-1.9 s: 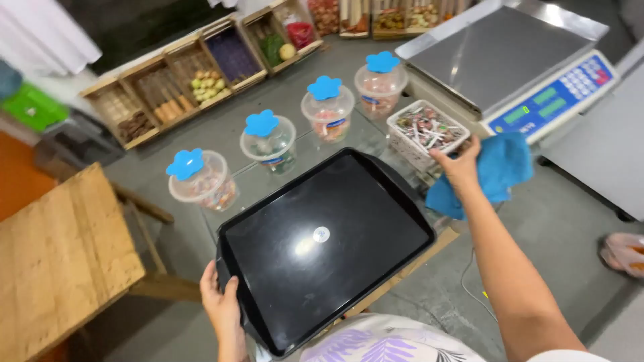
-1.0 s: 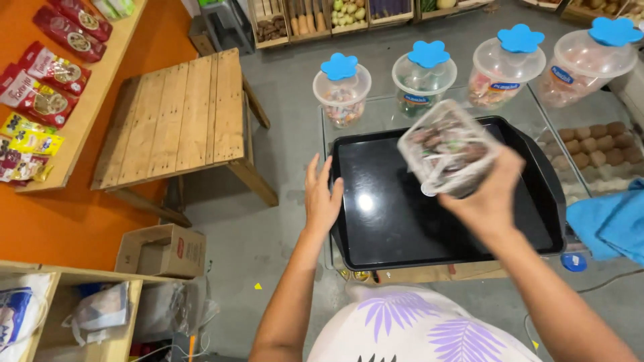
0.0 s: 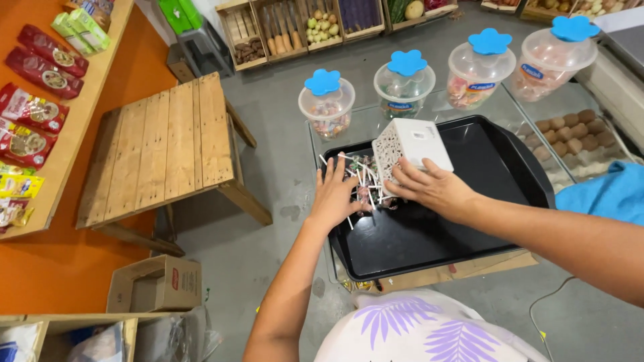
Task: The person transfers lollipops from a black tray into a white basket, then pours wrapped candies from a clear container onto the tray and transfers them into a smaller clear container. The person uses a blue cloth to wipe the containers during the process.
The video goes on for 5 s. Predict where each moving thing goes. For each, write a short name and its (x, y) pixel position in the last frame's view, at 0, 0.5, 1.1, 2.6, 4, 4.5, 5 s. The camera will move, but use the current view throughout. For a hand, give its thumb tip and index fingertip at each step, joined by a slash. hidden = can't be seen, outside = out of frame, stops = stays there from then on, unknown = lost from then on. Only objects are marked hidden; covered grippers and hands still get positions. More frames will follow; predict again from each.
white perforated basket: (411, 154) (481, 130) (521, 138) (643, 187) (617, 148) (565, 140) outside
blue cloth: (607, 197) (607, 197) outside outside outside outside outside
bunch of wrapped lollipops: (364, 183) (384, 178) stops
left hand: (370, 211)/(363, 177) (429, 209)/(428, 155) (495, 153)/(499, 147) (618, 240)/(592, 218) (560, 140)/(573, 123) (522, 132)/(544, 134) (572, 154)/(586, 158)
right hand: (423, 190)/(389, 183) (500, 177)/(471, 112) (611, 208)/(628, 207) outside outside outside outside

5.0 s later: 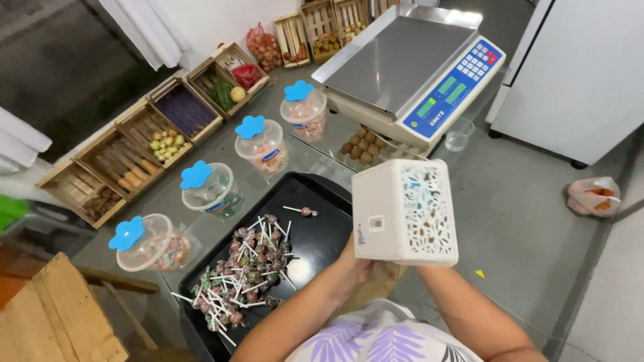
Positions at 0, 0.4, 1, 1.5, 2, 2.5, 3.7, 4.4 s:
white perforated basket: (404, 212) (384, 219) (345, 211) (391, 237) (320, 159) (342, 148) (338, 163) (341, 162)
blue cloth: (418, 206) (377, 216) (383, 248) (404, 233) (400, 167) (421, 174) stops
left hand: (329, 183)/(343, 177) (313, 203)/(337, 180) (327, 208)/(336, 197) (372, 260)/(363, 194) (290, 168)/(311, 159) (335, 170)/(325, 154) (269, 222)/(269, 214) (287, 182)/(285, 171)
right hand: (416, 196)/(418, 177) (383, 225)/(377, 206) (368, 235)/(364, 202) (366, 243)/(356, 224) (403, 195)/(391, 166) (354, 162)/(379, 134) (342, 190)/(354, 150) (348, 190)/(358, 151)

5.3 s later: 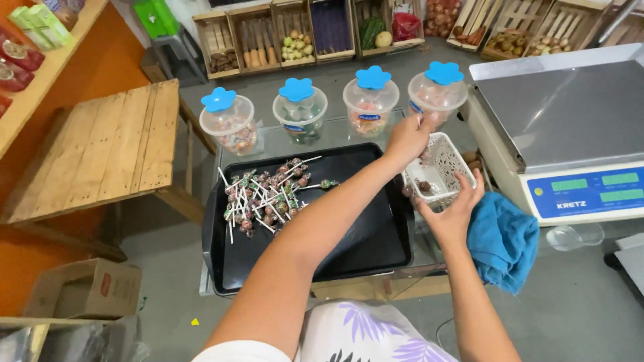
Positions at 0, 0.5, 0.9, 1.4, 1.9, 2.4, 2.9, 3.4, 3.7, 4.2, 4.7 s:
green wrapped lollipop: hidden hidden hidden hidden (398, 232) (398, 244) (402, 208) (429, 186) (429, 186) hidden hidden
left hand: (436, 117)/(434, 135) (393, 170)/(394, 159) (405, 152)/(417, 142) (349, 190)/(358, 175) (426, 140)/(424, 135) (382, 237)/(390, 234) (393, 213)/(399, 203) (374, 153)/(387, 150) (319, 188)/(324, 181) (420, 148)/(420, 132) (304, 177)/(308, 165)

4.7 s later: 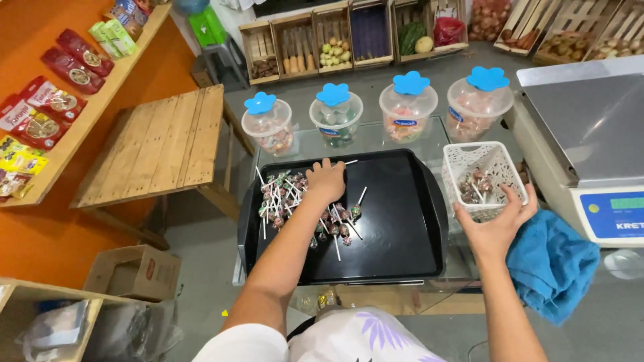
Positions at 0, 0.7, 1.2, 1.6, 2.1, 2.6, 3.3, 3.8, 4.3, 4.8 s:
white perforated basket: (484, 179) (484, 178) (486, 178) (489, 180) (490, 177) (487, 178) (490, 179) (486, 175) (469, 176) (469, 176)
bunch of wrapped lollipops: (300, 204) (300, 204) (300, 204) (300, 204) (300, 204) (300, 204) (300, 204) (300, 204) (310, 210) (317, 208)
left hand: (337, 180)/(342, 168) (451, 153)/(458, 139) (492, 96)/(501, 110) (482, 154)/(501, 128) (503, 144)/(508, 144) (482, 170)/(509, 156) (482, 167)/(480, 147) (480, 198)/(488, 198) (301, 200)/(286, 172) (344, 205)/(351, 186)
right hand: (461, 205)/(502, 188) (459, 207)/(507, 186) (464, 203)/(509, 185) (465, 203)/(513, 184) (465, 202)/(511, 184) (462, 203)/(509, 184) (462, 202)/(507, 185) (458, 207)/(505, 189) (374, 232)/(381, 204) (340, 230)/(355, 194)

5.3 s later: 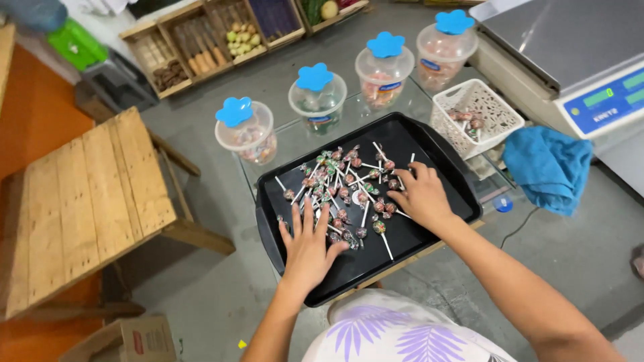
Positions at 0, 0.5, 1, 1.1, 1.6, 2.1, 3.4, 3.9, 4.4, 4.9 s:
right hand: (392, 194)/(398, 173) (430, 160)/(434, 149) (476, 114)/(475, 110) (479, 111)/(469, 104) (482, 93)/(471, 83) (384, 173)/(379, 163) (448, 192)/(440, 180) (437, 131)/(428, 119) (374, 165)/(367, 150) (469, 113)/(479, 108)

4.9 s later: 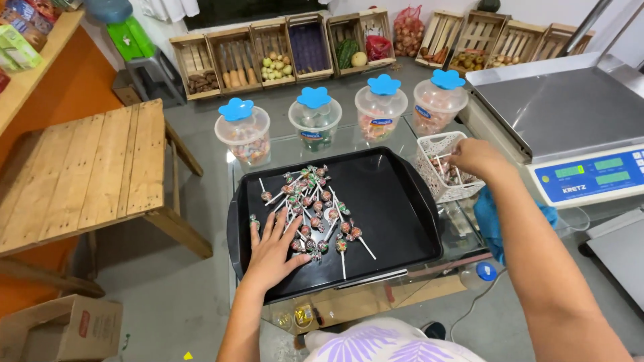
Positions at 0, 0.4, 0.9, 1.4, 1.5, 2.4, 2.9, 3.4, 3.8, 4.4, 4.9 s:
bunch of wrapped lollipops: (307, 209) (307, 209) (316, 218) (336, 218) stops
red wrapped lollipop: hidden hidden hidden (389, 179) (389, 179) (389, 179) (389, 179) (389, 179) (389, 179) (453, 174) (461, 178)
right hand: (446, 159)/(457, 158) (352, 178)/(344, 164) (329, 202)/(325, 183) (380, 205)/(378, 195) (384, 205)/(381, 195) (451, 152)/(457, 147) (364, 199)/(356, 178) (438, 146)/(435, 140) (397, 170)/(385, 167) (461, 161)/(450, 172) (368, 204)/(361, 200)

